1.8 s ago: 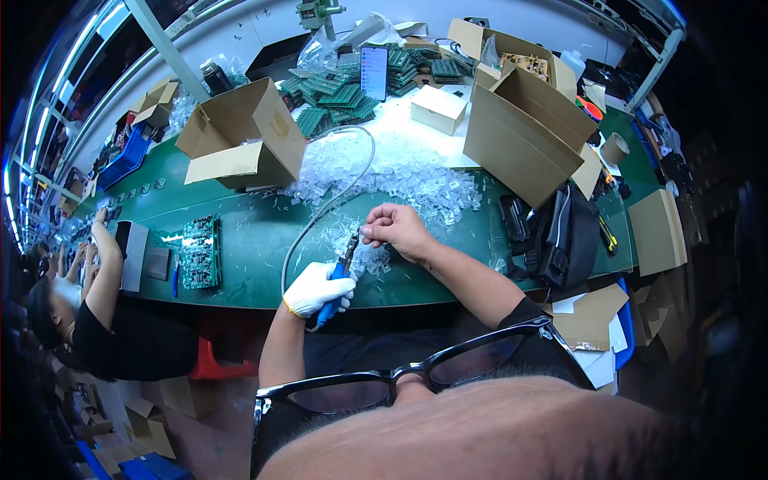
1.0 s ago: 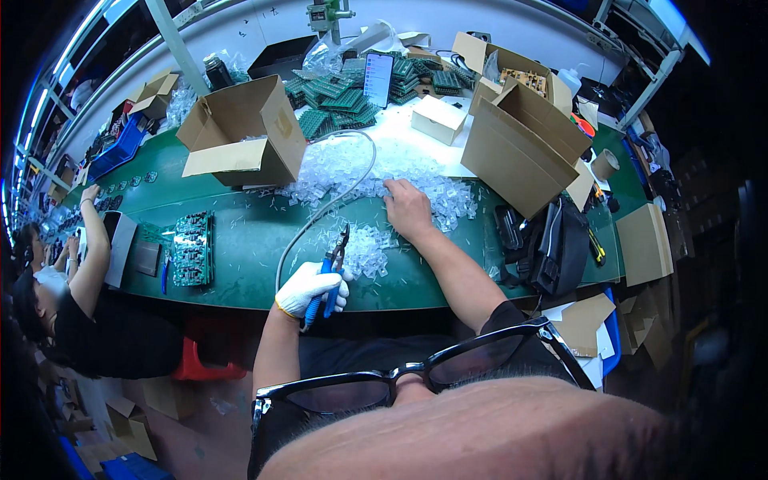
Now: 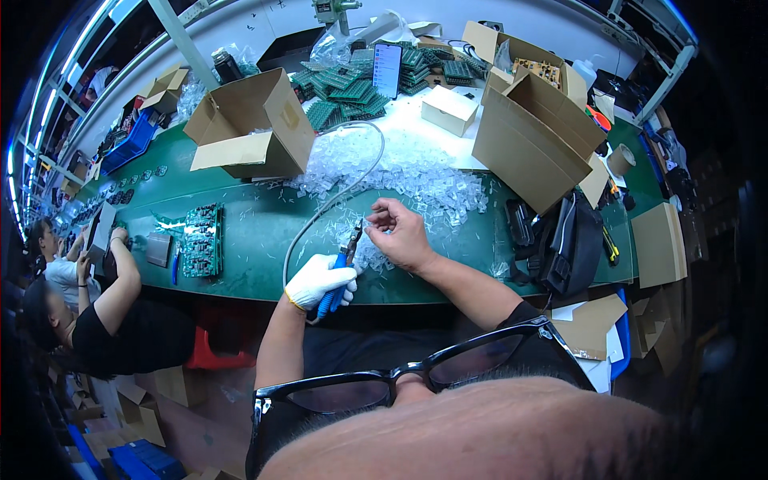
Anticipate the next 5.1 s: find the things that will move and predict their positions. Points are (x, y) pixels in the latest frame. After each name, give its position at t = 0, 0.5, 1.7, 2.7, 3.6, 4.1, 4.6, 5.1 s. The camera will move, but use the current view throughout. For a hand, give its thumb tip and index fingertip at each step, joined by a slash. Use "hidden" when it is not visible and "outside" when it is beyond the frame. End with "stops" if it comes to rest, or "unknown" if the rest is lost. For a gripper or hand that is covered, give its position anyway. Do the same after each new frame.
small clear plastic piece: hidden hidden (396, 187) (365, 221) hidden hidden hidden hidden
right hand: (370, 228)/(374, 207) (369, 235)/(371, 220) (397, 192)/(397, 180) (370, 222)/(370, 215) (380, 218)/(381, 210) (403, 191)/(395, 181) (380, 208)/(375, 200) (374, 219)/(369, 211)

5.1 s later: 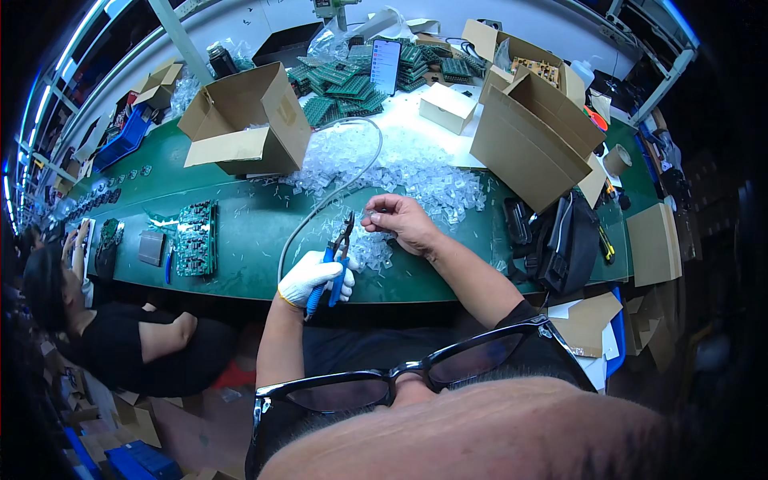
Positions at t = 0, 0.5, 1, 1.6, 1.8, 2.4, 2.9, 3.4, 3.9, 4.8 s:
small clear plastic piece: hidden hidden hidden (389, 185) (383, 193) (364, 219) (366, 219) hidden hidden hidden
small clear plastic piece: hidden hidden hidden hidden hidden hidden hidden hidden (390, 190) (363, 218)
right hand: (372, 217)/(366, 209) (367, 223)/(367, 216) (369, 225)/(370, 220) (392, 189)/(389, 179) (384, 192)/(384, 188) (368, 218)/(365, 210) (373, 217)/(374, 202) (392, 191)/(386, 181) (392, 199)/(391, 190) (368, 222)/(370, 199)

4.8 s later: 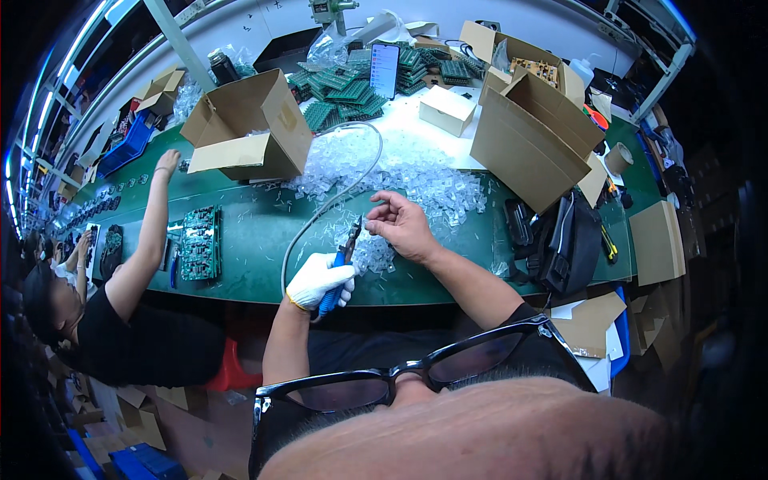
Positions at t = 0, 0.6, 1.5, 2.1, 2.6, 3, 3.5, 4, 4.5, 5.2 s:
blue-handled cutting pliers: (343, 256) (328, 248) (334, 252) (343, 254) (344, 255) (345, 255) (345, 255) (346, 256) (326, 249) (332, 250)
small clear plastic piece: hidden hidden hidden (365, 218) (364, 219) (364, 218) (365, 216) (365, 220) (364, 235) hidden
left hand: (354, 271)/(355, 273) (325, 261)/(347, 261) (335, 267)/(352, 265) (345, 267)/(359, 268) stops
right hand: (369, 226)/(370, 203) (386, 196)/(379, 182) (394, 196)/(392, 181) (374, 214)/(372, 211) (371, 216)/(365, 212) (371, 217)/(365, 210) (373, 216)/(372, 211) (370, 224)/(369, 218) (367, 239)/(368, 229) (411, 191)/(405, 181)

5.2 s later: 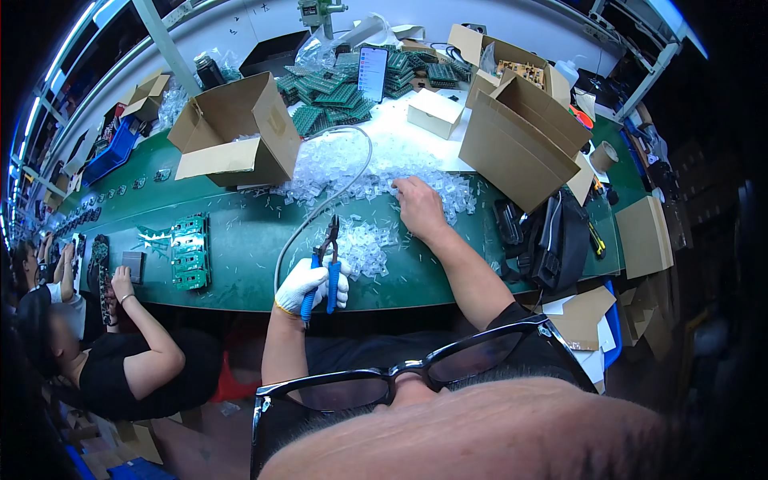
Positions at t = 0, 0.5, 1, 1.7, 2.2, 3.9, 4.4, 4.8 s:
small clear plastic piece: hidden (395, 186) (368, 214) (359, 223) hidden hidden hidden hidden
left hand: (323, 271)/(345, 268) (335, 271)/(353, 272) (341, 272)/(354, 271) (348, 272)/(350, 275) (330, 268)/(347, 269) (314, 267)/(346, 265) (340, 272)/(355, 271) (342, 273)/(355, 271)
right hand: (401, 194)/(395, 184) (390, 195)/(389, 179) (372, 215)/(370, 193) (366, 228)/(367, 198) (377, 213)/(375, 198) (364, 234)/(359, 216) (370, 225)/(364, 207) (366, 220)/(364, 207)

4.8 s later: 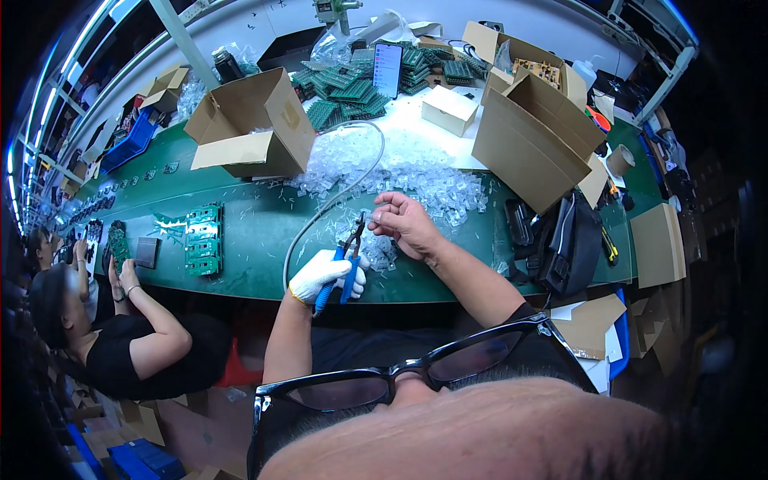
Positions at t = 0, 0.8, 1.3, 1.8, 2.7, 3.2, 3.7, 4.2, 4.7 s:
blue-handled cutting pliers: (348, 252) (329, 244) (331, 243) (345, 249) (352, 251) (350, 250) (333, 243) stops
small clear plastic piece: hidden hidden hidden (380, 209) (367, 217) (368, 217) hidden hidden hidden
left hand: (349, 264)/(364, 264) (325, 254)/(350, 254) (324, 256)/(354, 254) (346, 262)/(363, 262) (354, 262)/(365, 264) (361, 265)/(363, 266) (328, 256)/(354, 255) stops
right hand: (376, 214)/(375, 201) (372, 232)/(372, 219) (403, 198)/(398, 185) (385, 209)/(376, 201) (371, 221)/(373, 214) (372, 221)/(375, 216) (386, 214)/(384, 208) (415, 198)/(405, 188) (409, 192)/(404, 180)

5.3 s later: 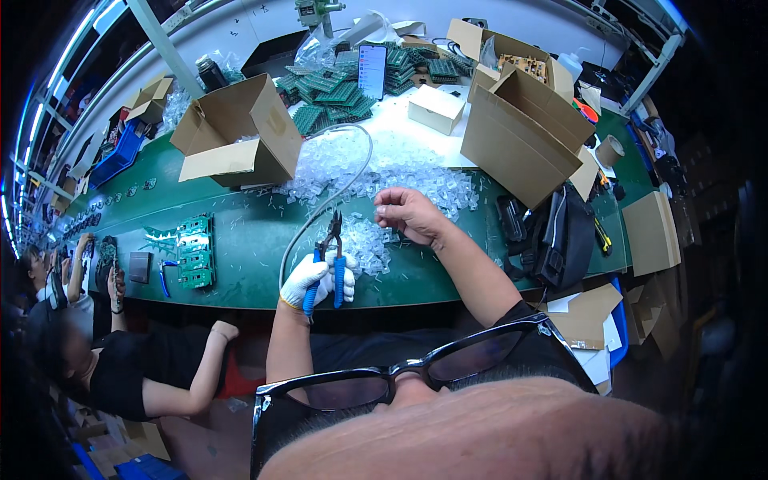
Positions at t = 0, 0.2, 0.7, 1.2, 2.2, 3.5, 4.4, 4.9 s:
blue-handled cutting pliers: (330, 252) (338, 254) (346, 255) (333, 249) (337, 253) (344, 255) (345, 255) (339, 250)
small clear plastic piece: (376, 209) (364, 217) (361, 219) (364, 227) hidden hidden hidden hidden
small clear plastic piece: hidden hidden hidden hidden (394, 198) (360, 221) stops
left hand: (325, 266)/(351, 261) (338, 267)/(357, 263) (352, 269)/(360, 268) (338, 263)/(352, 262) (338, 267)/(355, 264) (349, 268)/(359, 266) stops
right hand: (378, 212)/(375, 206) (372, 215)/(370, 210) (366, 220)/(366, 217) (367, 232)/(368, 227) (401, 209)/(393, 193) (364, 223)/(362, 218) stops

